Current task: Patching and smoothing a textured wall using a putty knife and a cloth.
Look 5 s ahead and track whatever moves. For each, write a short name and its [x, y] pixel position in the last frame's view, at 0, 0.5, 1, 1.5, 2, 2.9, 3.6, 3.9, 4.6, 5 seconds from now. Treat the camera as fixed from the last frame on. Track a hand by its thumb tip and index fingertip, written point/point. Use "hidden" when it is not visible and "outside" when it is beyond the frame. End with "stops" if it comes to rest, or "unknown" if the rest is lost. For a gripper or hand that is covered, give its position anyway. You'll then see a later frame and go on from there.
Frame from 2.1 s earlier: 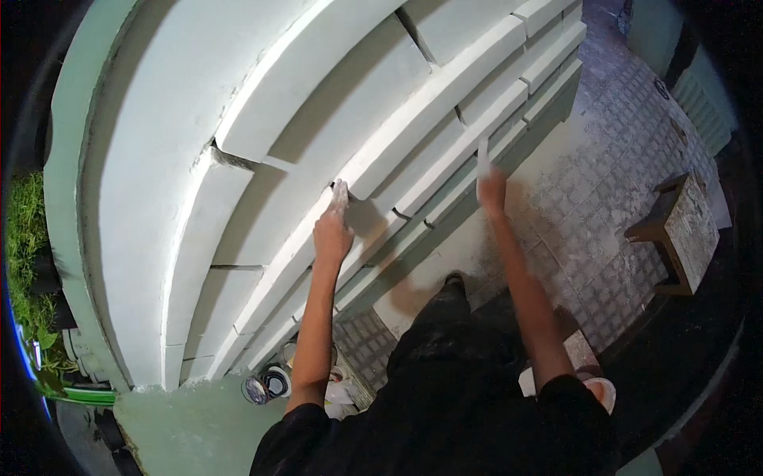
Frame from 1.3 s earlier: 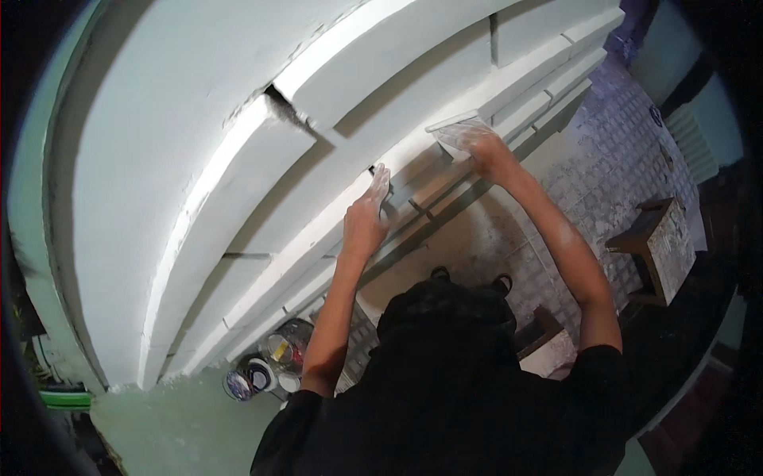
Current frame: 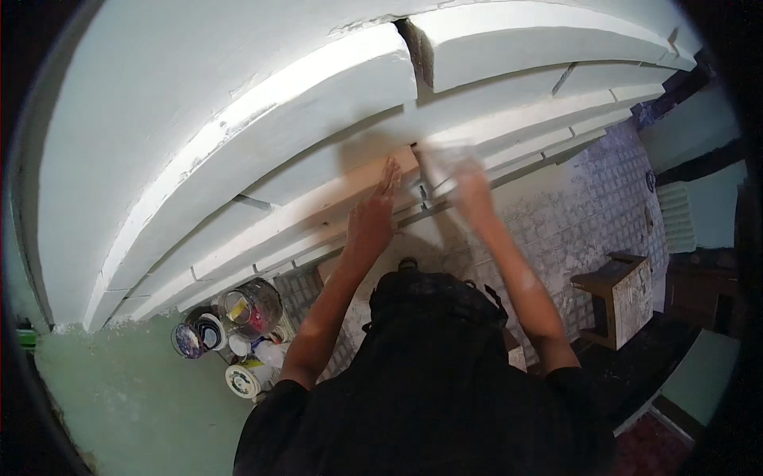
putty knife: hidden hidden hidden hidden hidden hidden hidden [583, 164] [553, 127] [556, 124]
folded white cloth: [446, 159] [482, 149] [469, 163] [473, 145] [555, 121] [560, 117] [532, 222] [534, 225] [539, 151] [542, 146]
left hand: [381, 209]/[395, 166] [382, 206]/[399, 169] [380, 210]/[399, 176] [401, 189]/[424, 148] [405, 189]/[429, 150] [395, 199]/[416, 156] [524, 188]/[548, 174] [578, 124]/[578, 114] [552, 141]/[546, 132] [548, 133]/[544, 126]
right hand: [449, 180]/[440, 163] [476, 171]/[478, 155] [467, 175]/[471, 162] [475, 136]/[492, 132] [549, 112]/[552, 106] [552, 105]/[560, 102] [536, 221]/[535, 211] [540, 213]/[535, 204] [565, 123]/[583, 123] [562, 114]/[575, 113]

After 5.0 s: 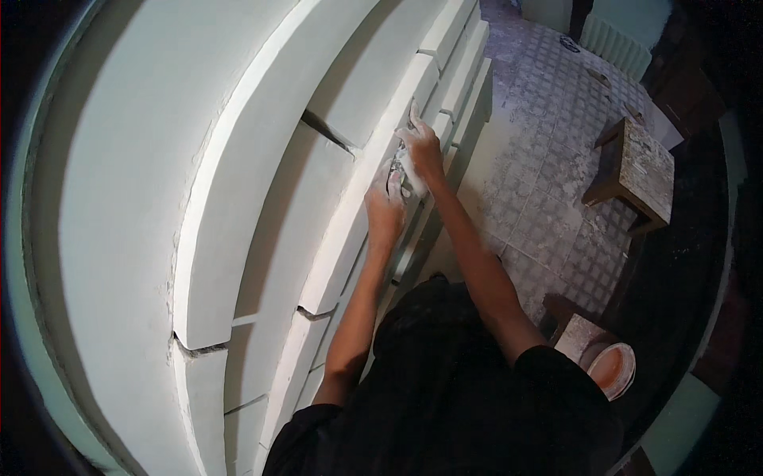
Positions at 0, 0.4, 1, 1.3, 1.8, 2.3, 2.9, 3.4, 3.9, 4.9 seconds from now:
putty knife: [402, 148] [406, 140] [406, 143] [407, 143] [404, 141] [405, 142] [409, 132] [414, 136] [425, 106] [415, 137]
folded white cloth: [412, 176] [418, 171] [420, 172] [421, 174] [418, 170] [420, 171] [422, 161] [427, 162] [439, 135] [427, 167]
left hand: [394, 174]/[392, 164] [401, 173]/[400, 171] [405, 175]/[398, 167] [402, 172]/[402, 175] [402, 172]/[402, 179] [402, 169]/[399, 165] [405, 164]/[407, 176] [412, 157]/[408, 164] [422, 129]/[419, 134] [411, 166]/[407, 161]
right hand: [398, 132]/[416, 107] [405, 128]/[407, 117] [405, 125]/[418, 102] [407, 126]/[412, 110] [405, 127]/[413, 102] [407, 121]/[417, 100] [410, 118]/[421, 96] [415, 113]/[426, 90] [424, 91]/[431, 75] [413, 119]/[422, 98]

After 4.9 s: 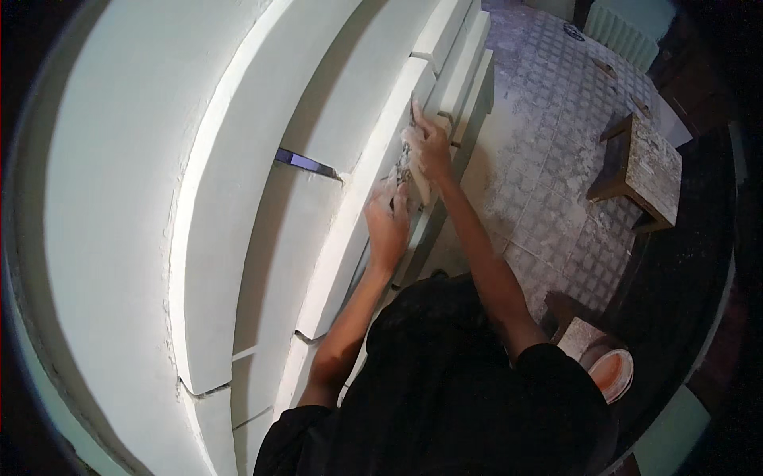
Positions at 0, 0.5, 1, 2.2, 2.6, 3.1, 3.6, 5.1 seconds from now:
putty knife: [405, 152] [405, 137] [401, 135] [399, 151] [419, 115] [414, 134] [413, 131] [396, 184]
folded white cloth: [420, 182] [422, 166] [417, 164] [413, 180] [429, 138] [424, 157] [424, 159] hidden
left hand: [400, 188]/[397, 181] [400, 172]/[400, 171] [398, 169]/[399, 175] [369, 194]/[385, 149] [369, 194]/[384, 148] [371, 194]/[385, 149] [370, 195]/[383, 147] [376, 192]/[385, 154]
right hand: [403, 131]/[412, 104] [403, 120]/[413, 94] [401, 114]/[414, 88] [394, 128]/[403, 108] [416, 93]/[423, 80] [406, 108]/[422, 81] [407, 114]/[420, 87] [390, 174]/[395, 149]

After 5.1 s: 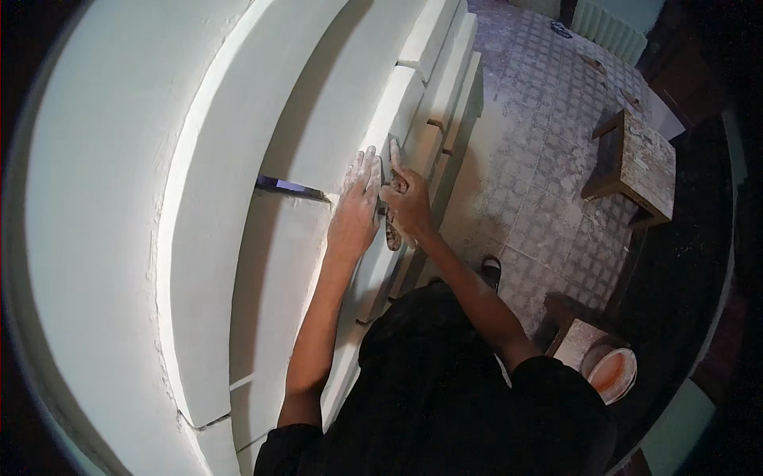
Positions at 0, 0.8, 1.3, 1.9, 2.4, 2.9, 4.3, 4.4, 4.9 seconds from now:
putty knife: [389, 200] [395, 171] [414, 159] [341, 186] [354, 194] [355, 200] [353, 196] stops
folded white cloth: hidden hidden [409, 194] [457, 198] [415, 120] [397, 139] [389, 131] [412, 90] [385, 171]
left hand: [368, 210]/[376, 170] [364, 210]/[377, 164] [379, 201]/[382, 171] [360, 207]/[348, 209] [358, 216]/[344, 213] [358, 220]/[344, 224] [354, 223]/[342, 214] [354, 223]/[342, 213] [349, 222]/[338, 221]
right hand: [383, 190]/[387, 163] [391, 151]/[405, 111] [422, 135]/[434, 115] [465, 154]/[461, 145] [408, 112]/[422, 96] [394, 150]/[401, 130] [410, 131]/[397, 117] [417, 118]/[409, 105] [399, 167]/[382, 152]

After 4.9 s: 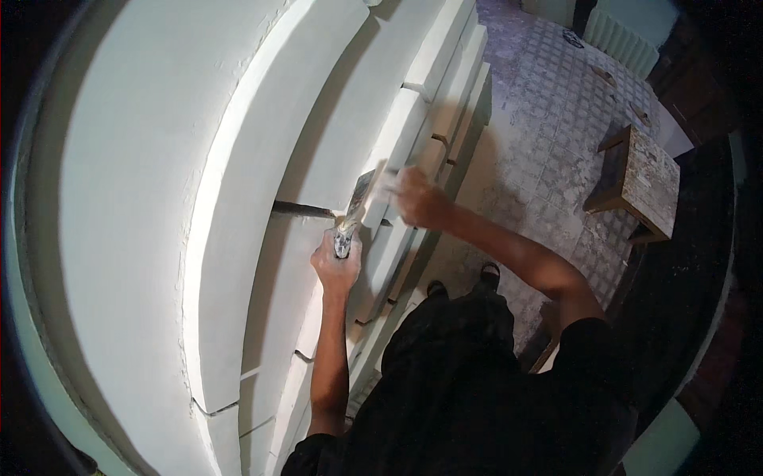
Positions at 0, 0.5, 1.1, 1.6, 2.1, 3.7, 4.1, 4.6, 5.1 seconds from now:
folded white cloth: [390, 186] [402, 143] [398, 149] [414, 105] [413, 111] [428, 85] [441, 108] [421, 113] [411, 138]
right hand: [403, 183]/[387, 168] [408, 170]/[400, 156] [409, 151]/[407, 135] [413, 133]/[404, 118] [407, 146]/[403, 131] [426, 161]/[413, 152] [433, 140]/[430, 131] [412, 128]/[412, 107] [413, 143]/[420, 144]

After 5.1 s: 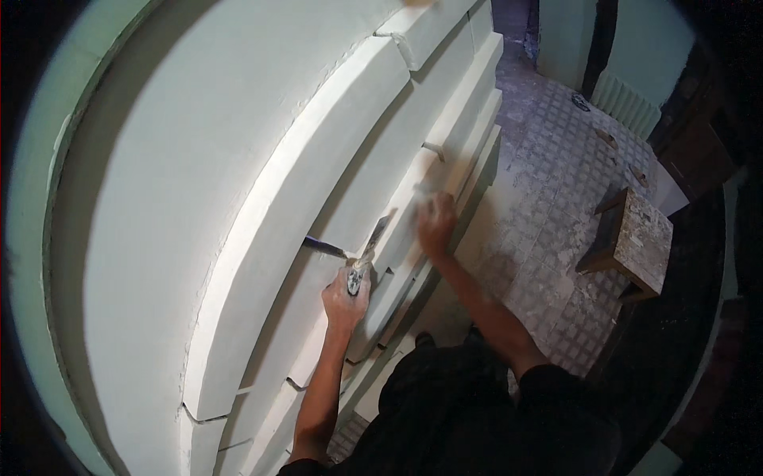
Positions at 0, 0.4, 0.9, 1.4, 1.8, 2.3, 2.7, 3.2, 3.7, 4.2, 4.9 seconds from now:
putty knife: [366, 253] [369, 255] [374, 252] [376, 254] [373, 252] [372, 253] [376, 260] [308, 390] [297, 411] [299, 414] [290, 410]
folded white cloth: [426, 195] [430, 189] [446, 166] [446, 165] [453, 146] [412, 208] [438, 157] [411, 206] [342, 329] [358, 321] [337, 348]
left hand: [366, 276]/[354, 274] [367, 274]/[357, 271] [371, 277]/[361, 272] [371, 276]/[361, 272] [371, 276]/[359, 269] [370, 275]/[359, 265] [368, 276]/[361, 266] [315, 402]/[298, 397] [300, 423]/[279, 408] [301, 421]/[279, 408] [290, 421]/[280, 405]
right hand: [427, 199]/[433, 202] [426, 188]/[433, 193] [450, 168]/[455, 174] [443, 168]/[447, 170] [450, 156]/[455, 161] [422, 209]/[423, 207] [438, 173]/[437, 160] [422, 214]/[406, 202] [360, 324]/[345, 311] [355, 333]/[359, 323] [330, 348]/[339, 343]

